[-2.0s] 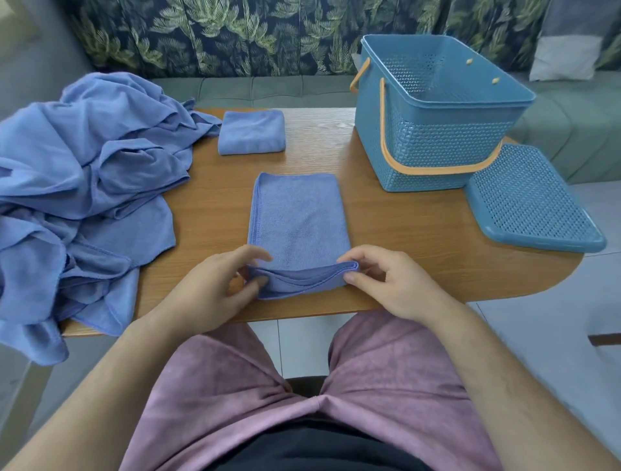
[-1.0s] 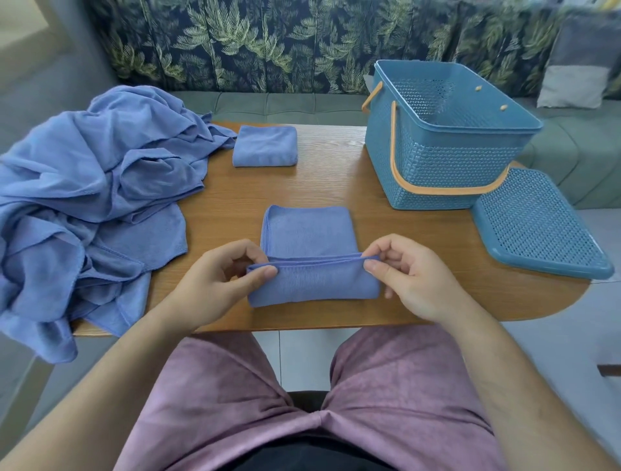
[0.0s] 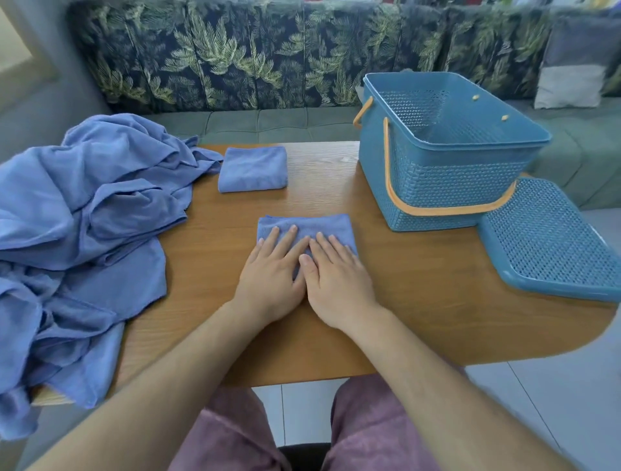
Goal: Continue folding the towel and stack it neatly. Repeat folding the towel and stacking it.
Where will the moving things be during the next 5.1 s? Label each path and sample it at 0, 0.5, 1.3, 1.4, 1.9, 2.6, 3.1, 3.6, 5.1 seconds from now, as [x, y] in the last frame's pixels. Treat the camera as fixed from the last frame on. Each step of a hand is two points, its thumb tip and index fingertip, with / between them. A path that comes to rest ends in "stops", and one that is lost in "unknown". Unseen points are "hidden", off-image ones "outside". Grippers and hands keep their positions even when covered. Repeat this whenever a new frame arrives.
blue towel: [307, 243] [329, 186] [318, 165] stops
blue towel: hidden hidden hidden hidden hidden [9, 168] [179, 224] [251, 275] [280, 254]
left hand: [304, 261]/[306, 238] [329, 202]/[330, 190] [281, 188]/[276, 173] [279, 185]/[276, 171] [147, 186]/[146, 174] [42, 191]/[47, 204] [159, 210]/[174, 202] [200, 241]/[178, 234] [220, 186]/[214, 197]
right hand: [307, 255]/[313, 236] [333, 202]/[338, 190] [310, 172]/[314, 160] [302, 176]/[303, 165] [162, 181]/[160, 170] [52, 163]/[79, 190] [209, 210]/[221, 216] [273, 247]/[287, 255] [324, 194]/[316, 193]

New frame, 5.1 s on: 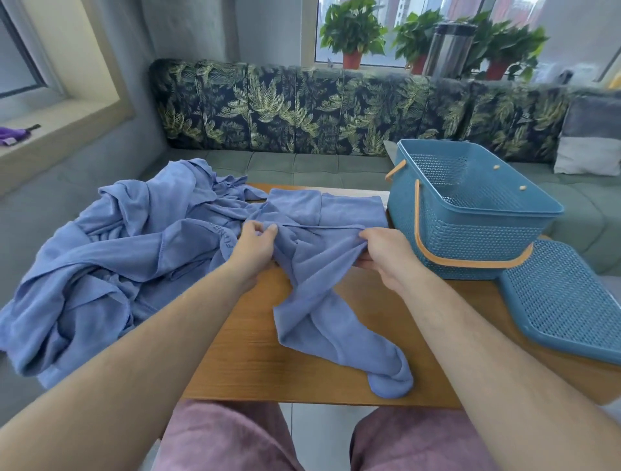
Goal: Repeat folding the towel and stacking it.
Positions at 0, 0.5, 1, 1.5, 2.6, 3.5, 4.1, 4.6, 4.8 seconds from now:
blue towel: [318, 286] [311, 225] [320, 201] [348, 178] [330, 237] [323, 289] [322, 330] [325, 363] [326, 386]
left hand: [275, 224]/[268, 232] [241, 141]/[234, 147] [210, 48]/[177, 25] [200, 17]/outside [241, 240]/[243, 247] [282, 335]/[280, 312] [296, 341]/[293, 325] [290, 331]/[287, 324] [291, 327]/[284, 333]
right hand: [361, 239]/[354, 237] [405, 154]/[404, 154] [458, 26]/[437, 30] [514, 34]/[506, 1] [408, 252]/[403, 257] [367, 340]/[364, 314] [359, 356]/[359, 331] [361, 350]/[362, 340] [368, 345]/[384, 357]

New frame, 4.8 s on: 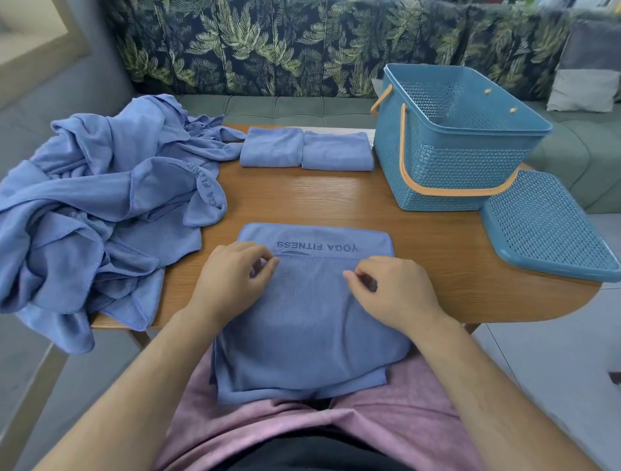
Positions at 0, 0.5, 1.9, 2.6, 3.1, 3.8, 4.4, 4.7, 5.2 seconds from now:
blue towel: [310, 311] [312, 312] [312, 316] [314, 252] [327, 60] [309, 143] [305, 148] [314, 242] [313, 218]
left hand: [274, 259]/[268, 266] [252, 263]/[253, 259] [243, 243]/[237, 248] [209, 135]/[197, 140] outside outside [204, 129]/[200, 133] [222, 226]/[219, 231] [251, 175]/[247, 180]
right hand: [351, 271]/[367, 283] [373, 264]/[374, 263] [388, 249]/[390, 251] [429, 155]/[422, 152] outside outside [414, 131]/[410, 134] [409, 240]/[408, 243] [379, 185]/[376, 190]

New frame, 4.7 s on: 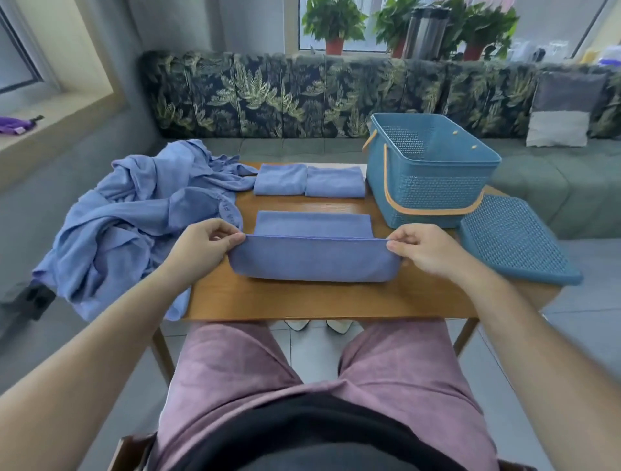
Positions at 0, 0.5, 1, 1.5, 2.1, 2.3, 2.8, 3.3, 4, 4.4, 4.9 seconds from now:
blue towel: [313, 249] [314, 233] [314, 236] [311, 239] [311, 238] [312, 246] [314, 255] [307, 263] [311, 243] [308, 243] [290, 196]
left hand: [242, 236]/[239, 240] [263, 200]/[260, 205] [293, 216]/[292, 207] [286, 225]/[280, 211] [283, 238]/[280, 241] [283, 266]/[285, 262] [288, 325]/[290, 299] [272, 291]/[272, 280] [299, 223]/[297, 216] [296, 249]/[284, 236] [265, 197]/[270, 182]
right hand: [390, 247]/[389, 249] [368, 207]/[366, 212] [343, 217]/[339, 202] [342, 226]/[349, 215] [323, 246]/[321, 244] [333, 263]/[328, 261] [355, 324]/[343, 293] [348, 287]/[344, 264] [329, 228]/[324, 215] [324, 247]/[329, 236] [318, 196]/[313, 184]

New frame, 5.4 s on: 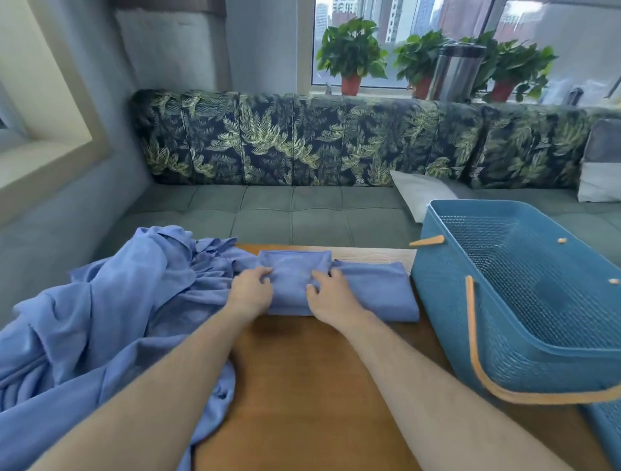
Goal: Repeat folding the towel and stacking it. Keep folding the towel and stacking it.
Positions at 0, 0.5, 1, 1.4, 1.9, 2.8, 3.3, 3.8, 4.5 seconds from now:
blue towel: [293, 280] [280, 280] [288, 287] stops
blue towel: hidden hidden [155, 352] [167, 376] [341, 402] [349, 427] [360, 435] outside [364, 423]
left hand: [263, 282]/[270, 273] [265, 279]/[265, 270] [143, 341]/[138, 330] [157, 341]/[157, 344] [333, 357]/[328, 369] [304, 415]/[279, 417] [320, 436]/[307, 428] outside [318, 459]/[291, 465]
right hand: [312, 286]/[315, 275] [297, 280]/[303, 258] [148, 350]/[147, 340] [193, 327]/[183, 334] [407, 346]/[385, 323] [432, 383]/[420, 371] [416, 411]/[410, 393] outside [439, 457]/[468, 445]

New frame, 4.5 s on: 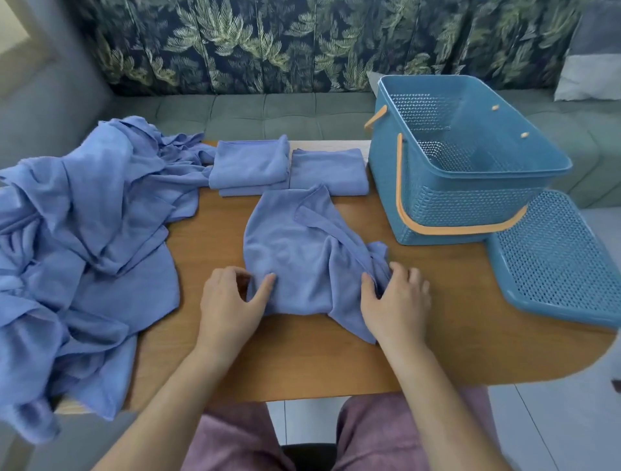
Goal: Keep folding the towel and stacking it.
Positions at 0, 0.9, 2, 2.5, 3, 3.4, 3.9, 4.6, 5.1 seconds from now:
blue towel: [310, 257] [309, 267] [277, 172] [290, 237] [279, 114] [287, 252] [288, 268] [297, 301] [297, 319]
left hand: [273, 278]/[253, 285] [250, 284]/[245, 279] [95, 35]/[86, 0] [156, 115]/[148, 66] [130, 57]/[136, 53] [211, 286]/[209, 287] [207, 288]/[211, 316] [287, 307]/[280, 283] [282, 280]/[279, 257]
right hand: [367, 278]/[391, 271] [377, 273]/[377, 263] [440, 58]/[434, 30] [422, 93]/[424, 61] [407, 72]/[397, 70] [376, 284]/[373, 282] [384, 282]/[379, 308] [322, 303]/[335, 289] [323, 284]/[327, 263]

